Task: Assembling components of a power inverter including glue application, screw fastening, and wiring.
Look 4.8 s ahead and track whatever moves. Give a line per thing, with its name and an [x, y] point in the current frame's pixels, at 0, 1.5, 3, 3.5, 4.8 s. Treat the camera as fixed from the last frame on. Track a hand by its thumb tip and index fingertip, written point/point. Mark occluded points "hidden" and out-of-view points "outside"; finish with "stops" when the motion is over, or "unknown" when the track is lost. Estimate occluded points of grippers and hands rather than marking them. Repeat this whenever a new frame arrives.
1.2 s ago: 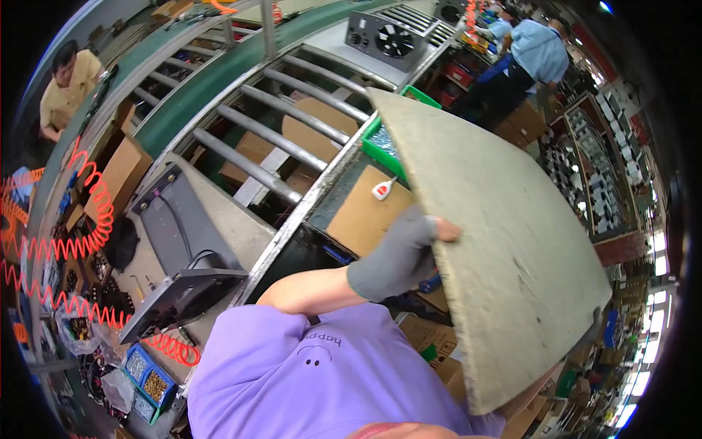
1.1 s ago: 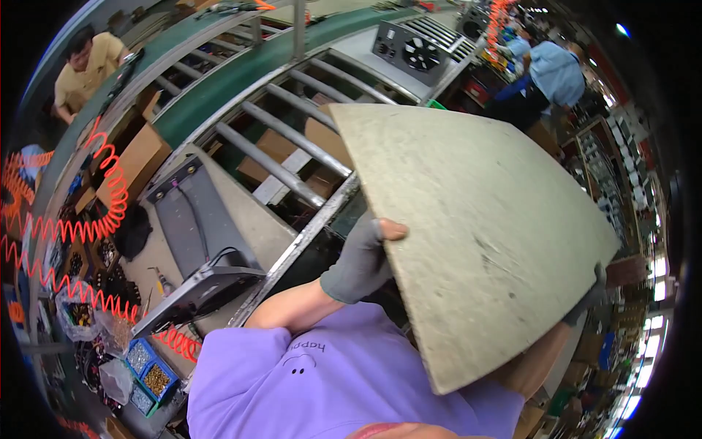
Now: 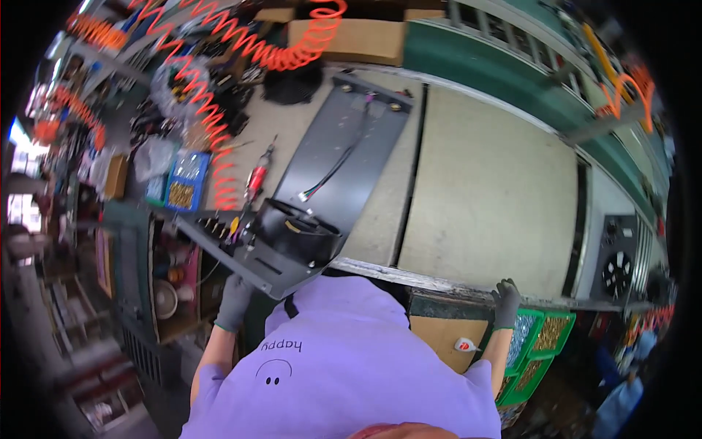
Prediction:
gray metal chassis with fan: [318, 198] [346, 155] [378, 145] [363, 186] [347, 181]
blue hot glue gun: hidden hidden [420, 415] [393, 390] [306, 311]
left hand: [251, 276]/[257, 270] [236, 198]/[251, 198] [282, 241]/[290, 241] [292, 244]/[305, 246] [295, 248]/[308, 249]
right hand: [508, 281]/[505, 276] [531, 100]/[546, 92] [405, 406]/[409, 412] [361, 386]/[380, 371] [286, 340]/[293, 333]

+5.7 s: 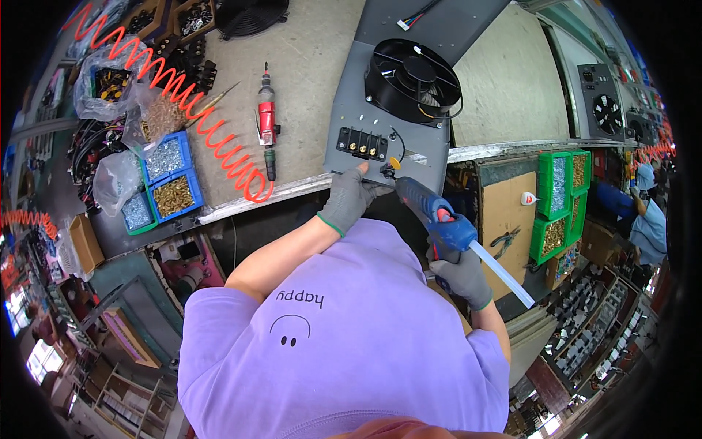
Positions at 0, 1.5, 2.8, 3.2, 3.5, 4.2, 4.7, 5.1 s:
gray metal chassis with fan: [417, 64] [406, 70] [402, 74] [402, 73] [402, 73] [403, 73] [401, 73] [390, 62]
blue hot glue gun: [441, 219] [393, 133] [405, 211] [399, 215] [392, 219] [393, 218] [423, 213] [501, 272]
left hand: [365, 165]/[372, 156] [326, 168]/[330, 162] [322, 164]/[328, 156] [323, 163]/[330, 155] [322, 163]/[329, 154] [322, 165]/[328, 155] [324, 165]/[331, 160] [305, 164]/[316, 160]
right hand: [434, 267]/[433, 240] [419, 155]/[402, 157] [399, 251]/[398, 221] [395, 257]/[395, 228] [391, 255]/[390, 247] [392, 253]/[392, 248] [422, 253]/[411, 222] [490, 272]/[488, 262]

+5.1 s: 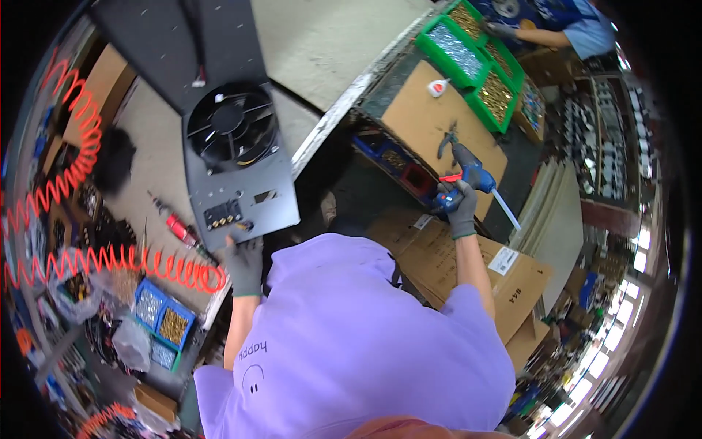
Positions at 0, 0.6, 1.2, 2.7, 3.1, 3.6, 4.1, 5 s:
gray metal chassis with fan: [222, 104] [225, 107] [225, 85] [297, 4] outside stops
blue hot glue gun: [469, 173] [491, 177] hidden hidden hidden hidden hidden [488, 180]
gray metal chassis with round cutout: hidden hidden [240, 426] [240, 426] [240, 426] [238, 426] [237, 431] [213, 374]
left hand: [226, 236]/[235, 224] [220, 237]/[229, 224] [229, 216]/[217, 205] outside [254, 240]/[252, 231] [286, 431]/outside [298, 420]/[299, 419] [230, 370]/[220, 366]
right hand: [458, 182]/[451, 174] [467, 164]/[474, 160] [339, 109]/[341, 94] [319, 122]/[328, 89] [322, 115]/[331, 88] [216, 347]/[210, 343] [197, 411]/[190, 409] [365, 259]/[363, 244]

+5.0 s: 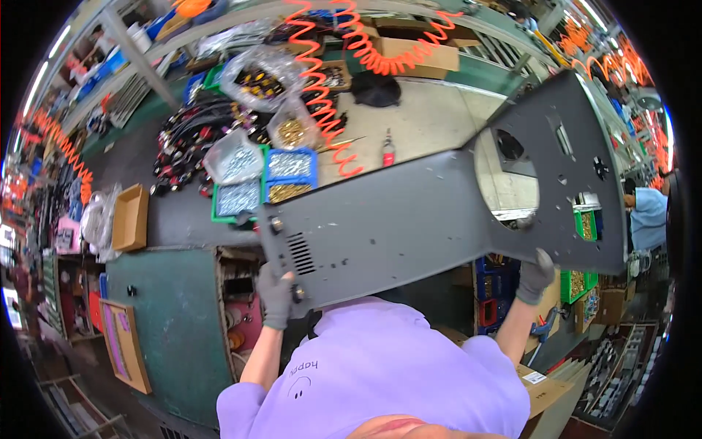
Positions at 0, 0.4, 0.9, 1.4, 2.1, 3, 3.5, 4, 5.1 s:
gray metal chassis with round cutout: [433, 214] [535, 205] [488, 179] [471, 168] [470, 149] [472, 172] [471, 162] [464, 177] [465, 172]
black pneumatic ratchet wrench: [465, 8] [465, 8] [465, 8] [465, 8] [470, 13] [431, 172] [432, 163] [432, 161] [460, 194]
left hand: [289, 277]/[282, 265] [411, 208]/[407, 202] [366, 198]/[362, 186] [383, 182]/[365, 171] [390, 186]/[374, 167] [381, 194]/[382, 192] [385, 190]/[386, 194] [366, 203]/[368, 204] [383, 170]/[370, 158]
right hand: [533, 252]/[534, 246] [579, 265]/[585, 255] [532, 209]/[535, 203] [479, 82]/[477, 81] [467, 13]/[468, 19] [421, 183]/[415, 186] [416, 183]/[416, 186] [414, 184]/[411, 186] [428, 231]/[423, 231]

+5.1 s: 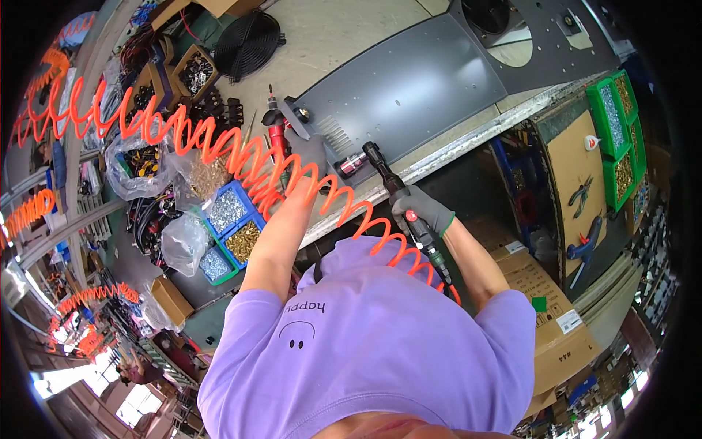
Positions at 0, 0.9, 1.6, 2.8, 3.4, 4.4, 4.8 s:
gray metal chassis with round cutout: [428, 82] [432, 81] [433, 80] [289, 115] [328, 28] [339, 29] [339, 29]
black pneumatic ratchet wrench: [403, 201] [401, 176] hidden hidden hidden hidden hidden
black cable with round metal connector: hidden hidden hidden hidden [103, 244] [317, 155] [297, 161]
left hand: [319, 137]/[297, 129] [332, 151]/[329, 145] [331, 142]/[308, 137] [150, 209]/[140, 203] [104, 240]/[112, 239] [309, 113]/[315, 115] [270, 93]/[279, 100]
right hand: [398, 209]/[395, 204] [402, 192]/[399, 181] unknown

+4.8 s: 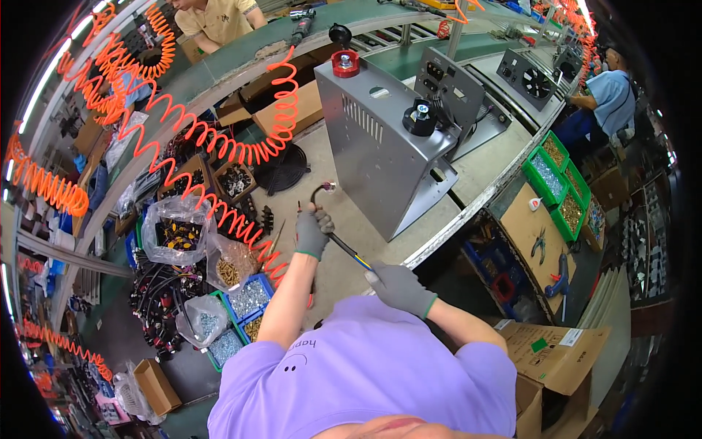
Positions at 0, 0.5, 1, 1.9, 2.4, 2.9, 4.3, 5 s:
gray metal chassis with round cutout: [382, 148] [382, 148] [382, 148] [382, 148] [387, 147] [405, 185] [419, 192] [419, 192]
black cable with round metal connector: [337, 239] [237, 156] [226, 108] [241, 73] [405, 157] stops
red pneumatic screwdriver: [303, 246] [303, 246] [303, 246] [303, 246] [303, 246] [303, 246] [323, 246] [330, 243]
left hand: [309, 201]/[316, 207] [119, 163]/[133, 152] [128, 134]/[143, 121] [172, 57]/[183, 61] [341, 108]/[332, 121] [311, 314]/[314, 324] [346, 312]/[344, 316] [301, 295]/[302, 292]
right hand: [369, 274]/[377, 274] [412, 140]/[402, 118] [384, 88]/[382, 78] [392, 86]/[383, 69] [394, 225]/[389, 211] [417, 264]/[415, 251] [314, 258]/[314, 242] [319, 255]/[320, 240]

